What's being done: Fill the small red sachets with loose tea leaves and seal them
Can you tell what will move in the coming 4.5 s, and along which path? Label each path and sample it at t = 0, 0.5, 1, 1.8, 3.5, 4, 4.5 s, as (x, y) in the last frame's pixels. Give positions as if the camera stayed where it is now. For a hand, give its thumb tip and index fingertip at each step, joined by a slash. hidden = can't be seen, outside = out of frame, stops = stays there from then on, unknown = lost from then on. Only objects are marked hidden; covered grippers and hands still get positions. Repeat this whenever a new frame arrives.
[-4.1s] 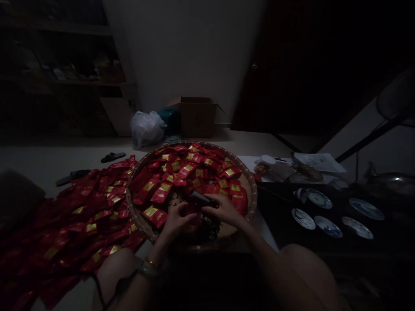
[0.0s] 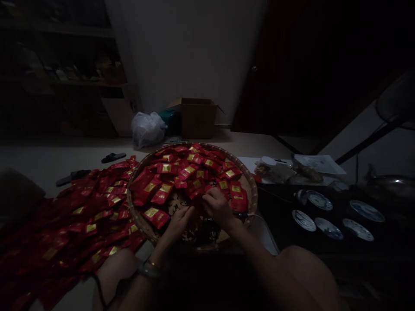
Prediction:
small red sachet: (197, 203) (198, 214) (196, 216) (192, 217) (175, 210) (175, 211) (179, 211)
left hand: (194, 206)/(197, 216) (196, 214)/(194, 222) (195, 214)/(197, 219) (193, 211)/(197, 212) (175, 217)/(172, 196) (170, 194)/(183, 200) (184, 203)/(186, 205)
right hand: (202, 198)/(202, 202) (204, 214)/(202, 219) (203, 219)/(199, 225) (189, 226)/(199, 229) unknown

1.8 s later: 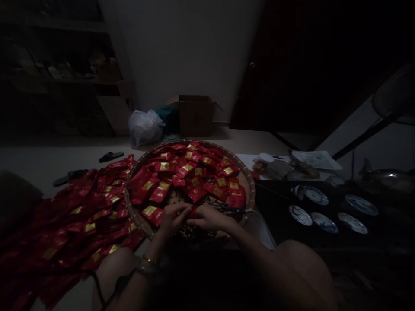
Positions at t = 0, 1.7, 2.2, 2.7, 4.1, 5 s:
small red sachet: (190, 214) (173, 208) (173, 209) (177, 209) (188, 208) (190, 201)
left hand: (191, 208)/(194, 210) (173, 215)/(170, 194) (167, 192)/(181, 198) (181, 201)/(183, 202) (187, 211)/(187, 206) (185, 205)/(182, 204)

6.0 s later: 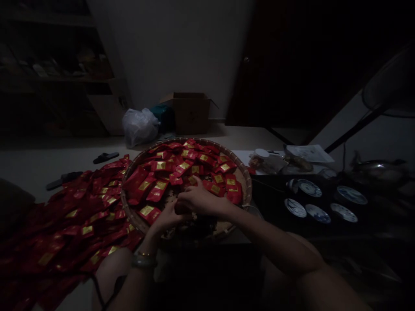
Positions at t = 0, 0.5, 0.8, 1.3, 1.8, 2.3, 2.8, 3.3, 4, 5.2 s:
black handheld heat sealer: (222, 205) (222, 205) (216, 200) (225, 194) stops
small red sachet: (183, 207) (178, 204) (180, 206) (183, 211) (182, 204) (181, 204) (180, 199) (183, 199) (184, 211) (186, 209)
left hand: (191, 217)/(191, 205) (188, 220)/(185, 205) (189, 223)/(187, 208) (191, 226)/(192, 206) (190, 220)/(188, 210) (188, 217)/(187, 205) (191, 212)/(189, 203) (191, 216)/(189, 209) (182, 208)/(186, 206) (187, 212)/(191, 194)
right hand: (181, 202)/(182, 206) (195, 202)/(190, 189) (225, 208)/(216, 196) (203, 236)/(194, 211) (200, 193)/(195, 187) (188, 203)/(176, 194) (184, 204)/(173, 191) (188, 197)/(180, 182) (189, 213)/(182, 201) (194, 210)/(192, 208)

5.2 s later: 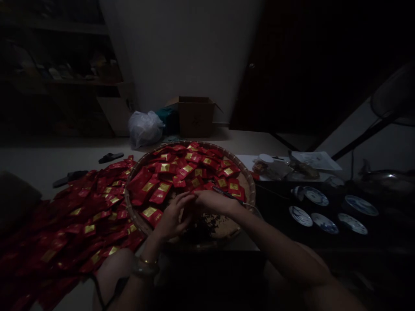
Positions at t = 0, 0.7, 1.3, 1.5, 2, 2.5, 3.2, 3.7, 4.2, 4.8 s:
left hand: (190, 215)/(194, 197) (188, 218)/(192, 215) (186, 211)/(188, 212) (186, 210)/(189, 209) (186, 209)/(190, 210) (189, 207)/(184, 202) (187, 203)/(184, 200) (188, 204)/(187, 205) (188, 205)/(183, 204) (194, 215)/(192, 206)
right hand: (197, 213)/(194, 211) (202, 211)/(200, 212) (200, 212)/(197, 208) (197, 212)/(195, 209) (200, 189)/(199, 190) (193, 205)/(193, 199) (192, 201)/(191, 201) (190, 204)/(190, 205) (187, 201)/(187, 203) (186, 202)/(184, 194)

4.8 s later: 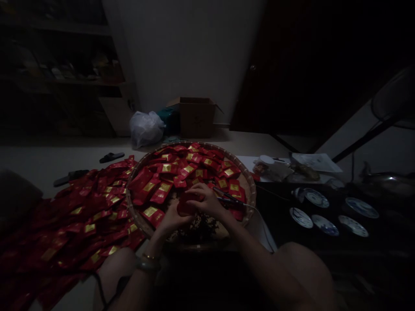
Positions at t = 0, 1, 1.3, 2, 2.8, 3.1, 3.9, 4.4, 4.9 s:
black handheld heat sealer: (230, 200) (230, 200) (230, 200) (224, 192) (202, 195) (200, 194) (199, 195) (209, 189) (226, 206)
small red sachet: (187, 206) (188, 208) (186, 209) (179, 203) (188, 211) (187, 209) (188, 209) (183, 214) (186, 216)
left hand: (195, 216)/(193, 206) (196, 219)/(194, 208) (195, 218)/(195, 208) (190, 208)/(187, 205) (196, 224)/(193, 215) (196, 221)/(193, 214) (195, 212)/(193, 208) (188, 202)/(185, 199) (185, 199)/(185, 201)
right hand: (187, 203)/(184, 194) (184, 207)/(183, 203) (180, 211)/(183, 213) (216, 194)/(215, 185) (193, 199)/(189, 196) (194, 196)/(189, 192) (194, 197)/(189, 193) (204, 195)/(203, 184) (187, 201)/(187, 198)

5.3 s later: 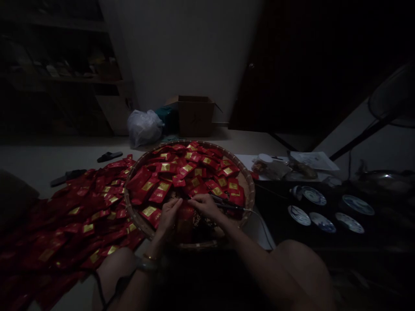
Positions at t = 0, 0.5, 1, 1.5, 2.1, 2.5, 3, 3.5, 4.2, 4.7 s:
small red sachet: (185, 216) (172, 207) (174, 196) stops
small red sachet: (222, 182) (222, 182) (218, 183) (192, 195) (190, 210) (191, 201) (192, 209) (194, 214) (195, 219) (191, 217)
left hand: (186, 199)/(186, 205) (165, 192)/(168, 197) (150, 190)/(140, 184) (189, 204)/(191, 198) (188, 204)/(191, 198) (185, 208)/(188, 208) (186, 204)/(188, 210) (193, 209)/(195, 219) (199, 226)/(201, 208) (196, 219)/(198, 222)
right hand: (187, 201)/(189, 208) (214, 191)/(217, 187) (221, 182)/(219, 180) (193, 204)/(191, 181) (195, 196)/(193, 195) (200, 199)/(202, 201) (198, 212)/(195, 215) (190, 221)/(190, 228) (192, 218)/(196, 230) (192, 217)/(190, 232)

